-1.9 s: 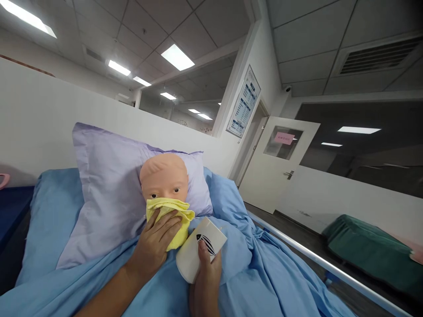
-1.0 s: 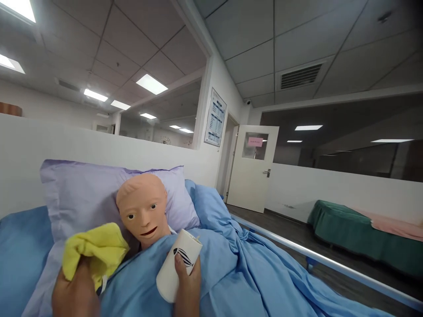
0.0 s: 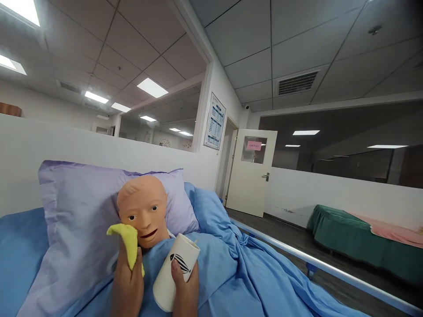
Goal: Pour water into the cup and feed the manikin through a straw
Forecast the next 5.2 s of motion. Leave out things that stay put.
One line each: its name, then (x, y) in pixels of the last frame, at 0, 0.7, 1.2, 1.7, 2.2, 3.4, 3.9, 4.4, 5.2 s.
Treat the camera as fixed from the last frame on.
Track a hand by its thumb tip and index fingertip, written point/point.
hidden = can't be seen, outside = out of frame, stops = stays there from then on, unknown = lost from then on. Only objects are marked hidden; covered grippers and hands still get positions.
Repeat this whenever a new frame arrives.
yellow cloth: (128, 242) (147, 253) (119, 232) (148, 220) (149, 237) (163, 230) (155, 250) (167, 235) (94, 298)
white cup with a straw: (176, 271) (177, 271) (175, 271) (175, 271) (176, 271) (177, 271) (177, 270) (180, 271) (156, 291)
left hand: (139, 251)/(128, 232) (155, 273)/(158, 249) (103, 232)/(105, 230) (154, 242)/(167, 230) (153, 259)/(163, 245) (164, 245)/(173, 234) (151, 272)/(158, 252) (160, 250)/(173, 237) (82, 289)/(90, 279)
right hand: (181, 255)/(181, 249) (175, 258)/(180, 249) (176, 258)/(180, 252) (176, 257)/(181, 250) (175, 258)/(183, 248) (175, 257)/(184, 247) (176, 258)/(183, 250) (181, 258)/(187, 248) (148, 291)/(157, 267)

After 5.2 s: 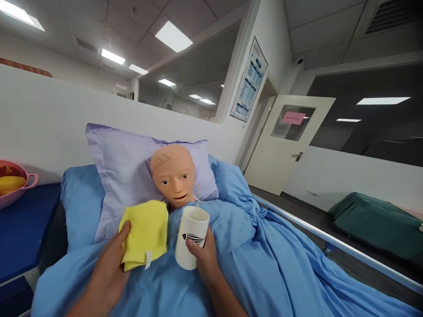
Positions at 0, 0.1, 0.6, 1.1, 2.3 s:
yellow cloth: (145, 232) (138, 237) (129, 247) (133, 247) (136, 247)
white cup with a straw: (192, 238) (189, 237) (178, 247) (178, 244) (180, 239)
left hand: (136, 225)/(139, 220) (129, 232)/(133, 226) (122, 240)/(126, 232) (126, 241)/(130, 233) (131, 242)/(135, 234)
right hand: (187, 237)/(190, 221) (185, 239)/(187, 223) (171, 249)/(177, 228) (172, 244)/(178, 227) (174, 235)/(180, 221)

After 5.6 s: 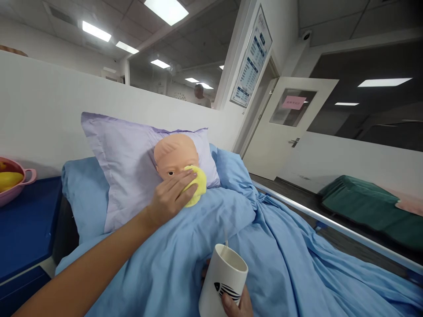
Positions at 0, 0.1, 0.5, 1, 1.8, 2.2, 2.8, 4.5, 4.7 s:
yellow cloth: (195, 184) (201, 182) (185, 199) (189, 189) (186, 194) (145, 228) outside outside outside
white cup with a straw: hidden hidden (221, 284) (219, 286) (218, 285) (209, 271) (59, 229) (28, 216) (28, 216)
left hand: (192, 193)/(200, 191) (195, 191)/(203, 189) (187, 210)/(193, 209) (195, 201)/(201, 200) (188, 209)/(196, 207) (134, 210)/(147, 200) outside outside outside

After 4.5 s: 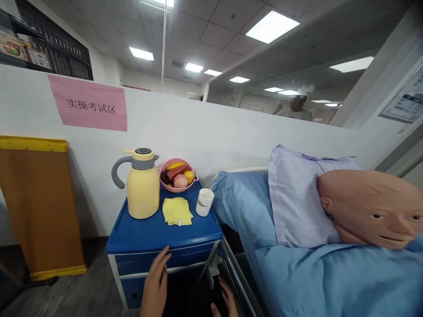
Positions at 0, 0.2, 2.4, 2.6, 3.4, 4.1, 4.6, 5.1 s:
white cup with a straw: (205, 202) (205, 202) (204, 201) (203, 200) (204, 203) (219, 238) (242, 289) outside
yellow thermos jug with gray handle: (143, 186) (143, 186) (143, 186) (143, 186) (140, 189) (125, 191) (131, 188) (132, 188)
left hand: (167, 266)/(172, 251) (178, 307)/(182, 287) (161, 254)/(159, 232) (126, 185)/(107, 171) (128, 159)/(124, 165) (178, 108)/(149, 126) (302, 109)/(208, 116) (343, 153)/(241, 138)

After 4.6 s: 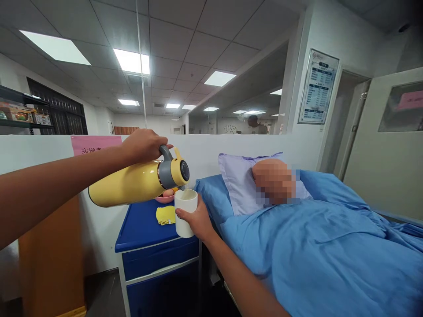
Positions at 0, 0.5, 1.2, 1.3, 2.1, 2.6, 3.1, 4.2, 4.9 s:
white cup with a straw: (186, 213) (179, 220) (181, 223) (181, 223) (174, 224) (174, 223) (175, 226) (185, 235) (186, 243)
yellow thermos jug with gray handle: (135, 183) (136, 183) (136, 181) (136, 181) (130, 179) (131, 178) (133, 182) (135, 204) (138, 201)
left hand: (171, 148)/(157, 151) (177, 154)/(165, 155) (177, 155)/(171, 155) (176, 155)/(171, 154) (168, 152)/(164, 153) (166, 150)/(167, 152) (166, 155)/(170, 157) (131, 167)/(125, 175) (126, 180)/(122, 188)
right hand: (176, 210)/(184, 196) (169, 216)/(177, 200) (170, 219)/(180, 203) (171, 218)/(179, 202) (162, 219)/(172, 201) (163, 219)/(173, 200) (164, 220)/(174, 205) (176, 231)/(185, 219) (178, 244)/(185, 229)

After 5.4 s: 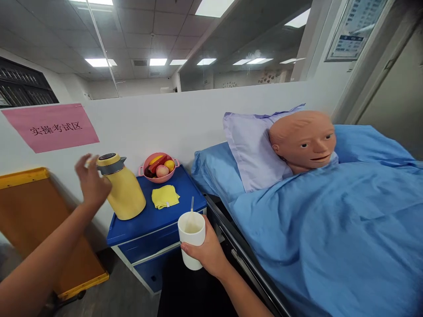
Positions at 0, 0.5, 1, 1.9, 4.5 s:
yellow cloth: (165, 196) (167, 195) (187, 190) (264, 217) hidden
white cup with a straw: (192, 240) (219, 263) (266, 256) (356, 191) (348, 183)
left hand: (108, 176)/(102, 155) (173, 204)/(169, 191) (186, 192)/(185, 188) (261, 219)/(250, 209) unknown
right hand: (182, 246)/(189, 221) (210, 269)/(213, 237) (255, 257)/(255, 229) (349, 180)/(342, 177) (344, 172)/(331, 170)

